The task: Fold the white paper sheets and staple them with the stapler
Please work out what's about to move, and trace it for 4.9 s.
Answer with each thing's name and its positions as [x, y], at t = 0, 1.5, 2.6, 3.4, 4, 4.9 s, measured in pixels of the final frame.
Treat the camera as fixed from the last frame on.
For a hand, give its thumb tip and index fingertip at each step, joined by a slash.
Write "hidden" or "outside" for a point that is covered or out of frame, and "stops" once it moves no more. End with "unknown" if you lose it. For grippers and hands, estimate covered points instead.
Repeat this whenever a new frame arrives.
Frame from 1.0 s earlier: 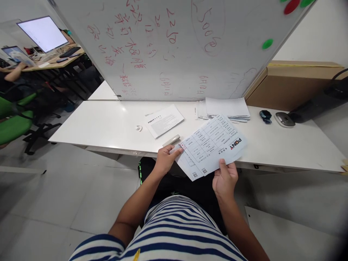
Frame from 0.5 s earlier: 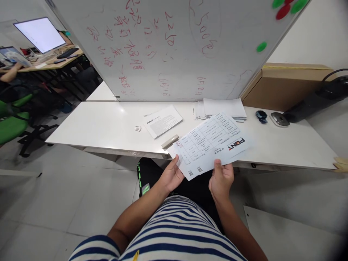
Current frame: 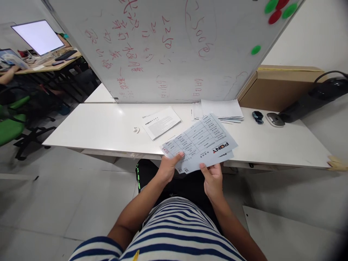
printed form sheets with white backs: [200, 144] [203, 146] [206, 170] [209, 162] [198, 161] [196, 162]
left hand: [183, 153]/[179, 143] [190, 146]/[191, 144] [194, 168]/[199, 165] [174, 141]/[173, 139] [175, 139]/[178, 141] [181, 133]/[181, 133]
right hand: [205, 163]/[211, 152] [223, 150]/[223, 144] [218, 162]/[209, 162] [227, 168]/[227, 164] [214, 164]/[214, 161] [213, 164]/[212, 161]

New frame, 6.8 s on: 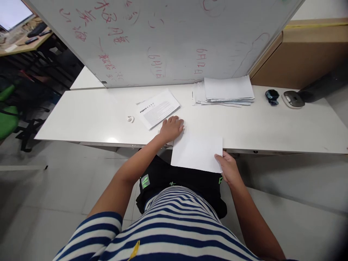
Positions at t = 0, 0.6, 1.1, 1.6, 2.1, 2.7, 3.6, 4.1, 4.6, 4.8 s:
printed form sheets with white backs: [197, 152] [196, 154] [204, 150] [214, 145] [220, 139] [232, 79] [222, 86] [225, 89] stops
left hand: [182, 126]/[182, 122] [182, 123]/[180, 120] [172, 117]/[178, 119] [173, 117]/[178, 120] [173, 117]/[178, 120] [181, 123]/[177, 116] stops
right hand: [214, 154]/[213, 151] [214, 155]/[213, 151] [221, 155]/[221, 151] [236, 153]/[236, 148] [238, 145]/[238, 142] [246, 77]/[247, 75] [241, 84]/[241, 79] [216, 91]/[222, 88] [204, 101]/[212, 88] [194, 103]/[198, 95]

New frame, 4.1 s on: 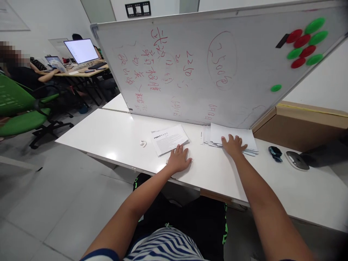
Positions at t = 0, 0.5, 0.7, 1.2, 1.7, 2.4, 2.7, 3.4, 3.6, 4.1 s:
white sheet with PONY letterhead: [171, 139] [171, 139] [171, 139] [173, 141] [209, 149] [213, 155] [213, 155] [209, 155] [211, 159] [217, 186]
white sheet with bluish printed underside: hidden hidden hidden hidden [168, 140] [170, 137] [171, 138] [177, 133] [205, 146] [221, 185]
left hand: [191, 159]/[187, 150] [190, 159]/[186, 148] [191, 159]/[186, 148] [192, 163]/[188, 149] [189, 156]/[190, 153] [169, 144]/[170, 142] [163, 137]/[163, 140] [171, 140]/[170, 141] [190, 155]/[188, 155] [206, 191]/[202, 188]
right hand: [224, 137]/[229, 135] [213, 143]/[220, 134] [204, 144]/[208, 137] [187, 139]/[189, 137] [221, 165]/[224, 165] [227, 173]/[228, 171] [227, 173]/[228, 171] [225, 171]/[227, 171] [226, 172]/[228, 171] [231, 203]/[232, 196]

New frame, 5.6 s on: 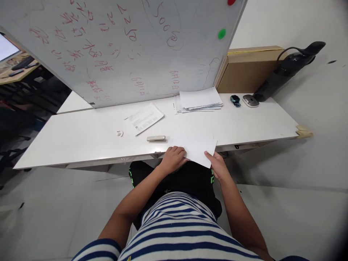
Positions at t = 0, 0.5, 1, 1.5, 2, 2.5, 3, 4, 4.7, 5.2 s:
white sheet with PONY letterhead: [198, 149] [196, 161] [196, 156] [180, 141] [156, 143] [158, 138] [166, 141] [177, 142] [190, 149] [185, 150]
white sheet with bluish printed underside: [198, 149] [195, 161] [194, 156] [178, 141] [153, 143] [155, 138] [164, 141] [176, 143] [189, 150] [184, 150]
left hand: [187, 159]/[186, 155] [173, 160]/[178, 164] [172, 157]/[172, 163] [159, 149]/[161, 146] [145, 146]/[145, 144] [149, 141]/[151, 139] [153, 145]/[154, 145] [163, 146]/[165, 146] [163, 126]/[164, 122] [166, 126]/[165, 124]
right hand: [206, 151]/[204, 149] [210, 164]/[208, 161] [211, 163]/[208, 160] [192, 146]/[192, 143] [165, 145]/[165, 142] [171, 142]/[168, 136] [173, 144]/[175, 140] [183, 142]/[184, 138] [198, 154]/[199, 152] [195, 153]/[196, 152]

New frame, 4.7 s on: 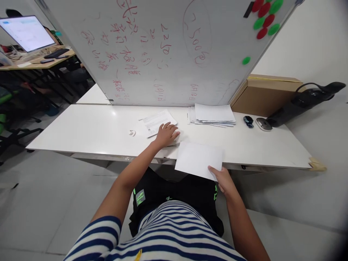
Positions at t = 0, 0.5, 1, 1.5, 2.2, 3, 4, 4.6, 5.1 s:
white sheet with PONY letterhead: [200, 160] [194, 159] [193, 160] [194, 160] [193, 161] [192, 161] [191, 161] [194, 162] [205, 162]
white sheet with bluish printed underside: [200, 160] [194, 159] [193, 160] [194, 160] [193, 161] [192, 161] [191, 161] [194, 162] [205, 162]
left hand: [178, 132]/[178, 129] [180, 133]/[179, 130] [180, 132]/[181, 130] [179, 134]/[181, 132] [180, 136]/[182, 134] stops
right hand: [208, 166]/[208, 165] [205, 165]/[205, 164] [204, 165]/[204, 164] [204, 166]/[204, 164] [204, 166]/[204, 165] [202, 166]/[202, 165] [201, 166]/[201, 165] [206, 168]/[206, 167] [215, 169]/[216, 169]

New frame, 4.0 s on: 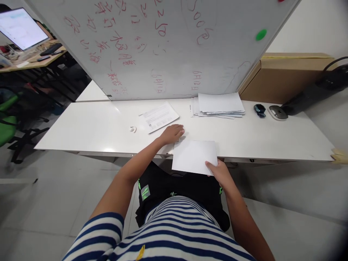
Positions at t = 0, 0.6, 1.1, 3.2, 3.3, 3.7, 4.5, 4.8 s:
white sheet with PONY letterhead: [195, 157] [199, 157] [209, 156] [219, 100] [217, 102] [217, 103] [221, 102] [221, 102]
white sheet with bluish printed underside: [195, 157] [199, 157] [209, 156] [219, 100] [217, 102] [217, 103] [221, 102] [221, 102]
right hand: [206, 162]/[206, 161] [210, 164]/[211, 162] [220, 165]/[222, 164] [228, 100]/[229, 99] [226, 101]/[227, 100] [225, 105]/[238, 95] [203, 128]/[211, 122] [204, 129]/[212, 121]

